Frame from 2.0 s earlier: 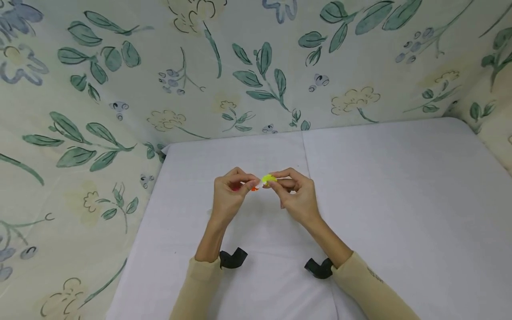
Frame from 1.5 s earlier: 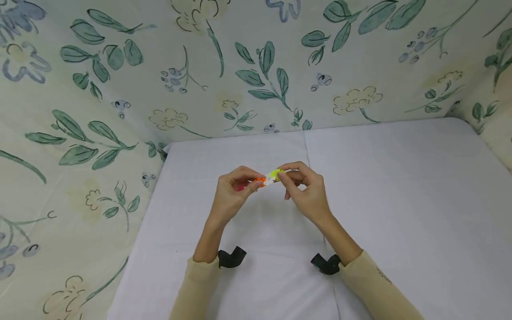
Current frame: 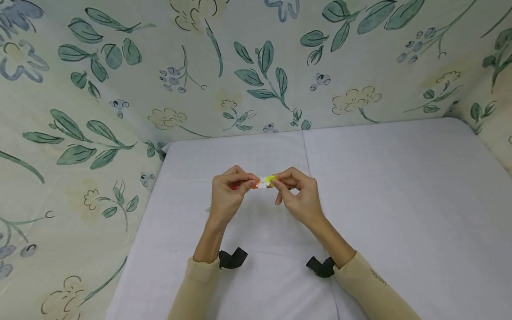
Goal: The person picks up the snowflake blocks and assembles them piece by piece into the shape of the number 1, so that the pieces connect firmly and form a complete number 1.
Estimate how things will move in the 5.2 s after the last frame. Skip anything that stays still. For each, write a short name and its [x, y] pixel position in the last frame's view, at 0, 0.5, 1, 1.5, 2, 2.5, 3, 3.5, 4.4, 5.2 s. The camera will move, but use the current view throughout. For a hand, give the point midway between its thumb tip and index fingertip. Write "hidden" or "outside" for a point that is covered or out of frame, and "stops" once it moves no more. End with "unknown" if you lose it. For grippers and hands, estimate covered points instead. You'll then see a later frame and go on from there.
multicolored snowflake block chain: [258, 185] [259, 186] [258, 185] [256, 183] [255, 183] [256, 183] [256, 184] [254, 185] [256, 185] [247, 196]
right hand: [277, 182] [278, 181] [278, 181] [277, 178] [278, 175] [281, 172] [278, 175] [277, 179] [278, 175] [280, 172]

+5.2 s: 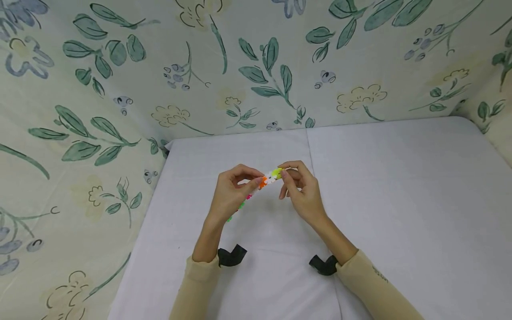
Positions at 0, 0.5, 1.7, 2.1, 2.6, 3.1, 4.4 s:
multicolored snowflake block chain: [251, 194] [252, 196] [265, 201] [278, 203] [283, 202] stops
left hand: [266, 179] [269, 181] [272, 176] [281, 177] stops

